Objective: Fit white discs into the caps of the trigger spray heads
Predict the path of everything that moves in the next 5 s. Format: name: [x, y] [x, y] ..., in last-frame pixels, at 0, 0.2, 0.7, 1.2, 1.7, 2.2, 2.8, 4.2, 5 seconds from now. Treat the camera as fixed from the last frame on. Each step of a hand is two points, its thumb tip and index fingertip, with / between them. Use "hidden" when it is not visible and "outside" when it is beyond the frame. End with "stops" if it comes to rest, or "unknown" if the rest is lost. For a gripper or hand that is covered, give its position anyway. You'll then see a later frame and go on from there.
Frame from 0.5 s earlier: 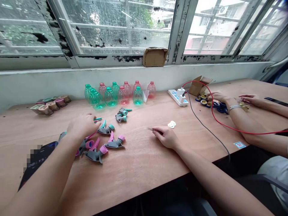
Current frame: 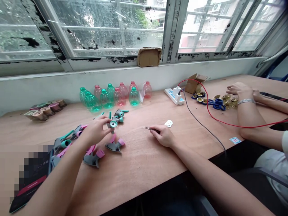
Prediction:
metal tweezers: [150, 128] [152, 127] [148, 139] [146, 135] [150, 140] [152, 140] [149, 139] [167, 122] [153, 133]
teal and grey trigger spray head: [111, 123] [133, 131] [140, 139] [140, 137] [140, 139] [141, 140] [139, 139] [103, 125] [98, 132]
teal and grey trigger spray head: [118, 119] [118, 119] [118, 119] [118, 119] [118, 119] [118, 119] [118, 119] [118, 119] [137, 132]
white disc: [113, 124] [135, 133] [142, 143] [142, 138] [144, 142] [144, 142] [142, 140] [167, 125] hidden
left hand: [115, 128]/[115, 126] [133, 136]/[135, 132] [139, 145]/[141, 141] [143, 141]/[144, 140] [141, 145]/[147, 140] [141, 145]/[147, 142] [143, 144]/[145, 144] [108, 126]/[111, 118] [141, 138]/[142, 132]
right hand: [151, 130]/[147, 130] [153, 130]/[149, 130] [153, 139]/[157, 143] [153, 134]/[156, 138] [154, 139]/[161, 144] [155, 140]/[159, 145] [151, 140]/[157, 149] [168, 125]/[167, 128] [159, 136]/[155, 135]

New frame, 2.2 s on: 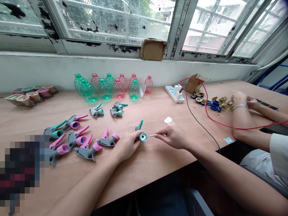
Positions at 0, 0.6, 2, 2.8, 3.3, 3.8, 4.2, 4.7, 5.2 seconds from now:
metal tweezers: [152, 136] [150, 134] [167, 118] [154, 128] [150, 134] [153, 138] [155, 136] [152, 137] [152, 135]
teal and grey trigger spray head: [141, 134] [140, 133] [101, 117] [95, 124] stops
teal and grey trigger spray head: [116, 112] [116, 112] [116, 112] [138, 127] [141, 135] stops
white disc: [144, 137] [142, 134] [167, 121] hidden hidden hidden hidden hidden hidden
white disc: hidden hidden hidden [141, 128] [144, 137] [146, 140] stops
left hand: [141, 140]/[146, 137] [143, 139]/[145, 139] [106, 118]/[110, 110] [142, 133]/[142, 127] [143, 141]/[148, 134] [144, 143]/[150, 138] [144, 143]/[150, 138] [143, 143]/[149, 136] [144, 142]/[148, 136]
right hand: [155, 135]/[159, 141] [152, 136]/[156, 145] [169, 121]/[167, 125] [161, 132]/[156, 131] [160, 136]/[158, 138] [161, 136]/[163, 141] [160, 136]/[161, 141] [162, 138]/[162, 143] [161, 137]/[161, 141]

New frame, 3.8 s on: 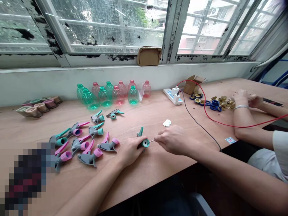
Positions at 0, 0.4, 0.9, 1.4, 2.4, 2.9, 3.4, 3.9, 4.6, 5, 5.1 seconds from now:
metal tweezers: [152, 141] [154, 139] [151, 140] [151, 138] [150, 141] [152, 144] [151, 146] [150, 143] [150, 144] [169, 120] [172, 120]
white disc: [146, 143] [146, 143] [145, 143] [145, 142] [144, 145] [144, 146] [144, 145] [143, 142] [143, 142] [164, 119] [167, 120]
right hand: [159, 139]/[162, 144] [158, 139]/[160, 144] [160, 141]/[161, 146] [160, 140]/[159, 144] [157, 138]/[161, 142] [156, 144]/[158, 149] [158, 147]/[156, 149] [157, 146]/[152, 145] [155, 147]/[151, 145] [172, 123]/[171, 123] [175, 122]/[175, 123]

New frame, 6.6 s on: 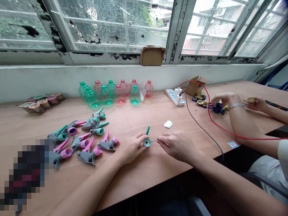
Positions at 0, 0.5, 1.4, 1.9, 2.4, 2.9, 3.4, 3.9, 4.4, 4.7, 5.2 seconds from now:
metal tweezers: [154, 141] [151, 139] [153, 143] [154, 145] [152, 144] [154, 144] [153, 145] [153, 144] [153, 141] [151, 141] [175, 117]
white disc: [147, 143] [148, 142] [146, 143] [148, 145] [145, 141] [147, 144] [148, 144] [147, 142] [146, 141] [146, 140] [171, 115]
right hand: [160, 140]/[163, 144] [160, 142]/[160, 145] [158, 144]/[159, 151] [157, 145]/[161, 152] [157, 145]/[157, 150] [158, 144]/[163, 150] [158, 147]/[162, 156] [156, 145]/[156, 154] [154, 143]/[151, 147] [153, 143]/[150, 145] [177, 120]/[176, 121]

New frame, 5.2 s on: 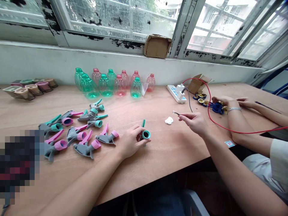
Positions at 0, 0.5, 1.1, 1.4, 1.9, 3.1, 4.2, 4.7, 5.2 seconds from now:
metal tweezers: [178, 114] [172, 109] [163, 107] [158, 106] stops
teal and grey trigger spray head: [144, 133] [146, 135] [144, 136] [125, 118] [117, 119] [117, 119] [117, 119] [118, 118] [122, 118]
left hand: [150, 140]/[147, 137] [150, 143]/[150, 138] [145, 143]/[149, 137] [126, 124]/[128, 118] [112, 119]/[116, 111] [142, 144]/[147, 138] [142, 142]/[147, 138] [132, 130]/[134, 126] [129, 129]/[134, 121]
right hand: [180, 117]/[178, 118] [174, 111]/[171, 109] [152, 103]/[151, 101] [141, 112]/[139, 112] [141, 115]/[138, 116] stops

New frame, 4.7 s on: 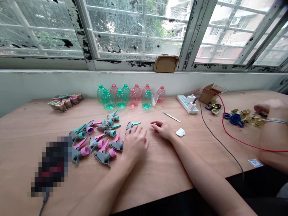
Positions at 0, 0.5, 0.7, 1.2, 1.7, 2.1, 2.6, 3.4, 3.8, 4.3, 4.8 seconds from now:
teal and grey trigger spray head: [132, 126] [136, 126] [136, 127] [136, 128] [136, 129] [136, 129] [145, 132] [144, 134] stops
white disc: hidden hidden hidden hidden [180, 132] [178, 132] [173, 130] [147, 136] stops
left hand: [145, 139]/[147, 134] [142, 138]/[146, 130] [139, 136]/[144, 130] [139, 136]/[143, 132] [140, 136]/[144, 132] [140, 136]/[144, 132] [145, 138]/[150, 131] stops
right hand: [152, 125]/[150, 124] [152, 125]/[150, 124] [152, 125]/[150, 125] [167, 122]/[166, 123] [180, 134]/[179, 131] [178, 135]/[176, 132] [172, 131]/[173, 130] [147, 135]/[148, 134] stops

